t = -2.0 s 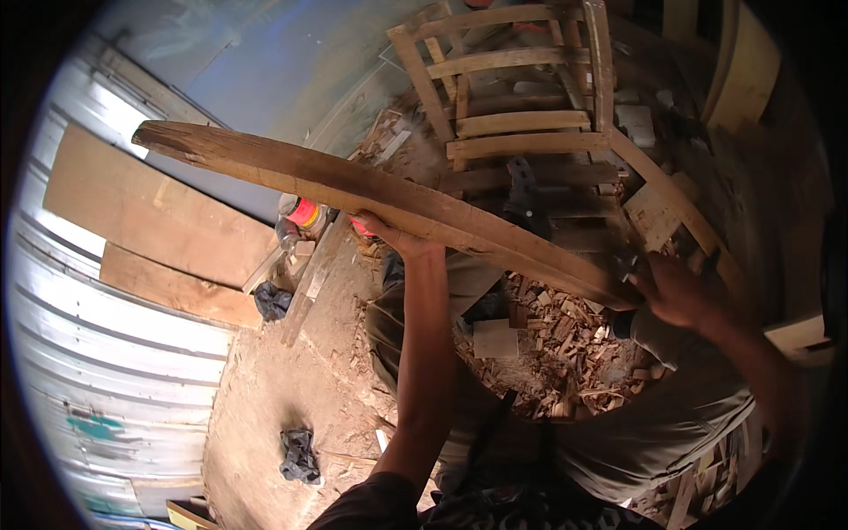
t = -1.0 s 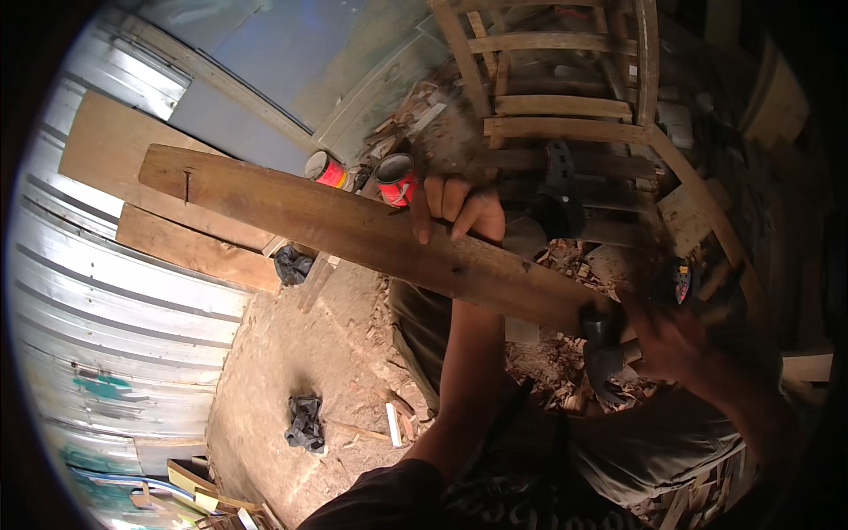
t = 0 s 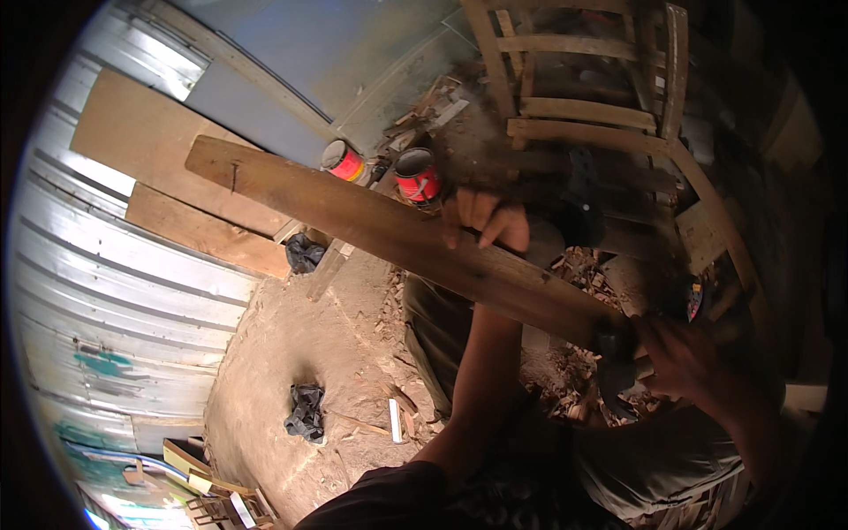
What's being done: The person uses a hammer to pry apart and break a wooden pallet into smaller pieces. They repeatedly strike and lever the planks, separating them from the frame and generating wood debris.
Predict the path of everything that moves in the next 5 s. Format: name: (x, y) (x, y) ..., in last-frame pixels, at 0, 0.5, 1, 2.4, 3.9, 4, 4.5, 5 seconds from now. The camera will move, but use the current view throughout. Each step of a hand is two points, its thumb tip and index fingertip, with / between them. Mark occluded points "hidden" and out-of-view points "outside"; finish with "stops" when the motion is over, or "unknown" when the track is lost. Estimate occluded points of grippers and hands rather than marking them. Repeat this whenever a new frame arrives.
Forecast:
wooden plank with nails: (413, 241) (393, 222) (481, 190) (558, 232) (551, 241) (560, 242) (547, 232) (496, 235)
claw hammer: (620, 368) (622, 351) (664, 299) (757, 249) (747, 283) (753, 290) (762, 264) (722, 284)
left hand: (440, 220)/(448, 251) (430, 213)/(441, 216) (426, 174)/(450, 148) (384, 225)/(398, 194) (365, 238)/(388, 201) (374, 240)/(391, 207) (408, 236)/(432, 202) (407, 237)/(426, 209)
right hand: (652, 374)/(638, 322) (642, 367)/(632, 321) (666, 311)/(668, 280) (750, 232)/(758, 234) (745, 241)/(737, 244) (752, 243)/(742, 249) (746, 265)/(749, 261) (720, 295)/(728, 272)

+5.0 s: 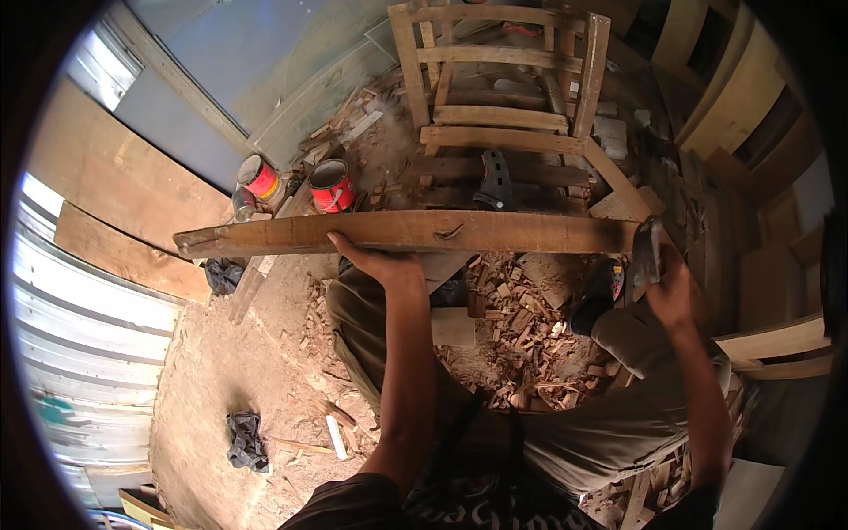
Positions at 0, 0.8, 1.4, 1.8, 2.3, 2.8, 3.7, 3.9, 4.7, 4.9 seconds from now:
wooden plank with nails: (417, 231) (362, 225) (364, 267) (366, 267) (395, 293) (416, 307) (414, 277) (419, 262) (368, 269) (367, 267)
claw hammer: (647, 258) (540, 290) (516, 340) (518, 338) (584, 275) (622, 281) (624, 329) (626, 323) (585, 316) (549, 351)
left hand: (330, 239)/(346, 212) (351, 234)/(380, 208) (377, 245)/(387, 262) (392, 244)/(396, 263) (330, 232)/(337, 250) (307, 258)/(309, 266) (341, 215)/(348, 205) (343, 222)/(365, 202) (233, 149)/(283, 145) (264, 108)/(320, 117)
right hand: (645, 268)/(651, 248) (536, 304)/(541, 276) (508, 357)/(509, 327) (511, 346)/(508, 330) (574, 290)/(585, 272) (603, 289)/(613, 293) (612, 306)/(614, 301) (616, 305)/(617, 298) (575, 327)/(575, 323) (546, 376)/(545, 353)

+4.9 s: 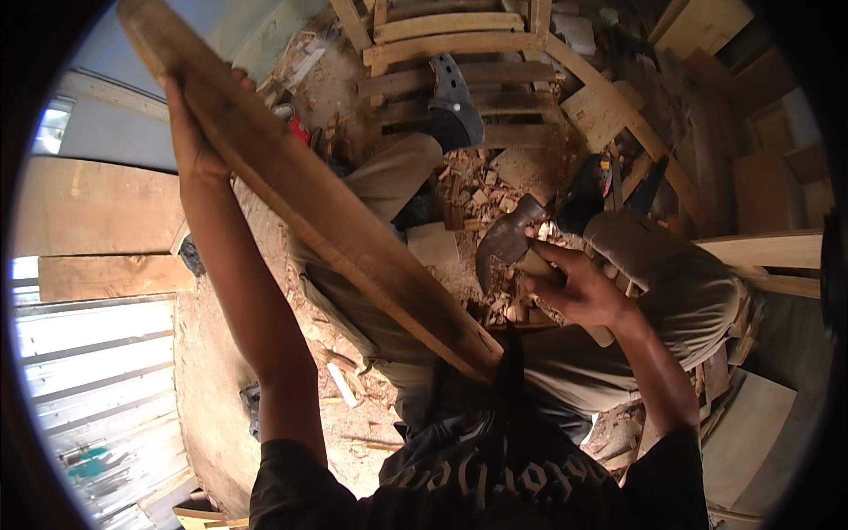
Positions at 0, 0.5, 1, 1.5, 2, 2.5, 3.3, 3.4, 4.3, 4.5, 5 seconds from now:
wooden plank with nails: (311, 201) (342, 180) (362, 203) (341, 230) (331, 172) (338, 46) (477, 21) (485, 20) (442, 73) (434, 56) (434, 46)
claw hammer: (530, 254) (522, 330) (517, 330) (557, 350) (583, 250) (634, 200) (553, 128) (549, 130) (550, 158) (548, 157) (546, 139)
left hand: (167, 83)/(228, 69) (226, 46)/(287, 47) (253, 41)/(293, 46) (240, 96)/(269, 95) (182, 69)/(221, 45) (276, 22)/outside outside outside outside outside outside
right hand: (531, 283)/(525, 256) (536, 353)/(531, 327) (534, 357)/(521, 318) (558, 376)/(563, 345) (571, 271)/(577, 240) (623, 218)/(626, 198) (558, 143)/(560, 141) (551, 142)/(551, 138) (545, 159)/(557, 157) (546, 161)/(549, 153) (553, 151)/(557, 146)

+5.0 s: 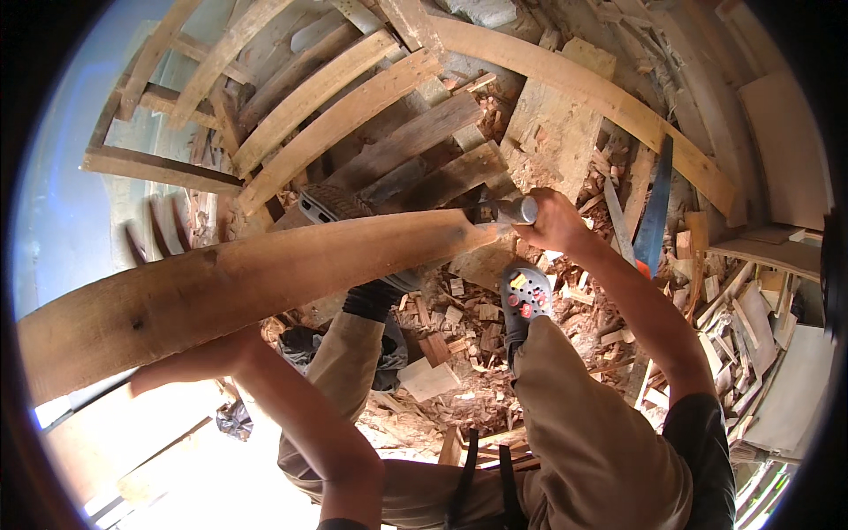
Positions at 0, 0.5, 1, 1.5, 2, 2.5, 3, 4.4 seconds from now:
wooden plank with nails: (265, 276) (306, 301) (301, 254) (290, 236) (301, 223) (362, 232) (406, 201) (412, 205)
claw hammer: (506, 211) (518, 243) (517, 241) (525, 223) (513, 213) (587, 177) (595, 162) (607, 182)
left hand: (131, 406)/(138, 251) (208, 399)/(217, 287) (179, 296)/(203, 234) (157, 308)/(204, 194) (160, 290)/(197, 188) (241, 304)/(254, 228) (261, 279)/(282, 211) (305, 249)/(341, 226)
right hand: (522, 227)/(525, 212) (522, 249)/(526, 231) (519, 247)/(523, 226) (527, 238)/(520, 222) (528, 232)/(527, 215) (561, 183)/(560, 193) (574, 150)/(570, 165) (584, 166)/(586, 180)

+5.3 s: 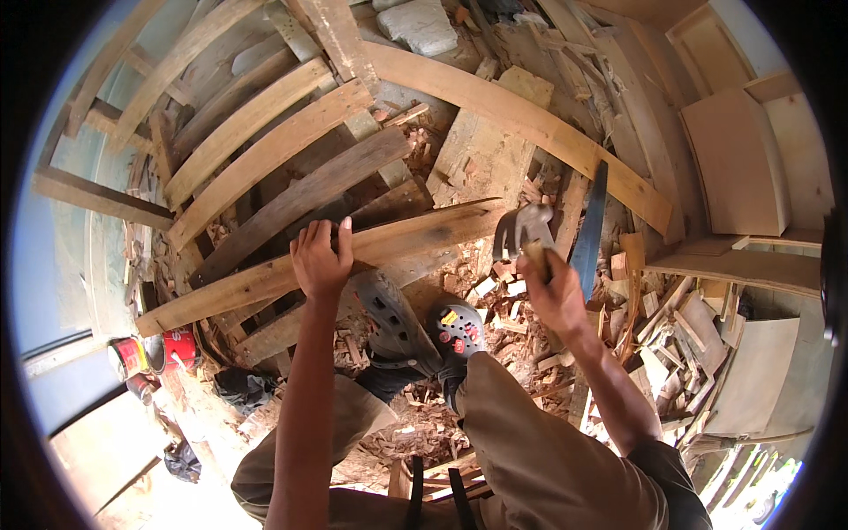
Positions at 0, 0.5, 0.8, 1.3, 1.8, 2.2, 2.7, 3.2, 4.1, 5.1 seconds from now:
wooden plank with nails: (325, 258) (317, 264) (318, 261) (331, 260) (338, 260) (334, 245) (331, 239) (325, 241) (329, 242) (331, 248)
claw hammer: (530, 242) (456, 247) (504, 257) (537, 270) (539, 271) (516, 285) (416, 255) (455, 216) (455, 203) (489, 220)
left hand: (344, 222)/(333, 231) (345, 221)/(335, 229) (380, 260)/(344, 233) (369, 263)/(341, 237) (360, 270)/(349, 258) (350, 245)/(336, 214) (347, 221)/(336, 215) (349, 218)/(338, 215) (353, 218)/(341, 215) (358, 223)/(346, 217)
right hand: (525, 259)/(532, 270) (452, 278)/(470, 258) (495, 280)/(500, 271) (526, 285)/(530, 283) (525, 290)/(536, 293) (508, 305)/(520, 294) (434, 270)/(446, 256) (449, 244)/(464, 236) (450, 231)/(464, 228) (474, 245)/(478, 254)

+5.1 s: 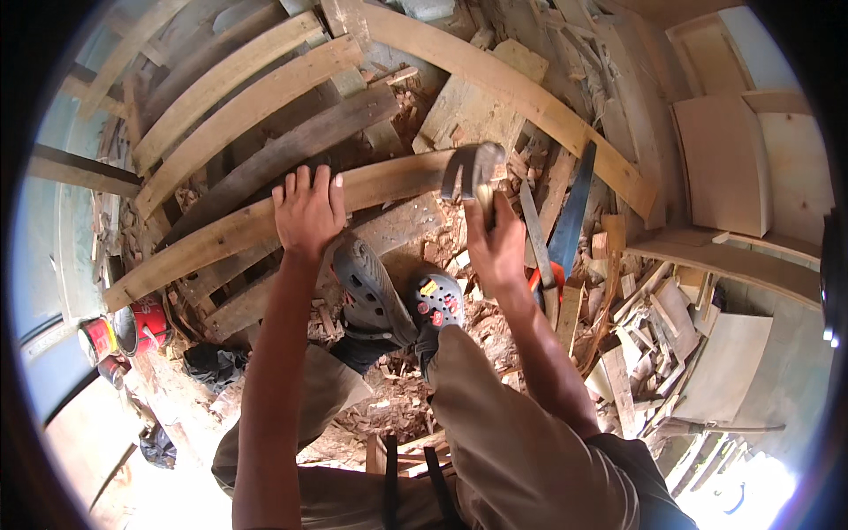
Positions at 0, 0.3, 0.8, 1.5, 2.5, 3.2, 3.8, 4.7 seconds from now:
wooden plank with nails: (307, 208) (298, 201) (304, 202) (280, 214) (250, 196) stops
claw hammer: (478, 183) (524, 205) (552, 190) (524, 227) (504, 215) (526, 91) (518, 140) (585, 124)
left hand: (337, 181)/(324, 175) (341, 173)/(329, 166) (341, 174)/(328, 171) (295, 191)/(285, 190) (364, 184)/(325, 138) (370, 142)/(335, 136) (380, 137)/(345, 132) (373, 134)/(339, 133)
right hand: (463, 207)/(465, 218) (528, 204)/(503, 223) (550, 195)/(533, 224) (520, 241)/(510, 242) (487, 259)/(492, 237) (513, 118)/(471, 128) (463, 178)/(473, 186) (502, 172)/(489, 176)

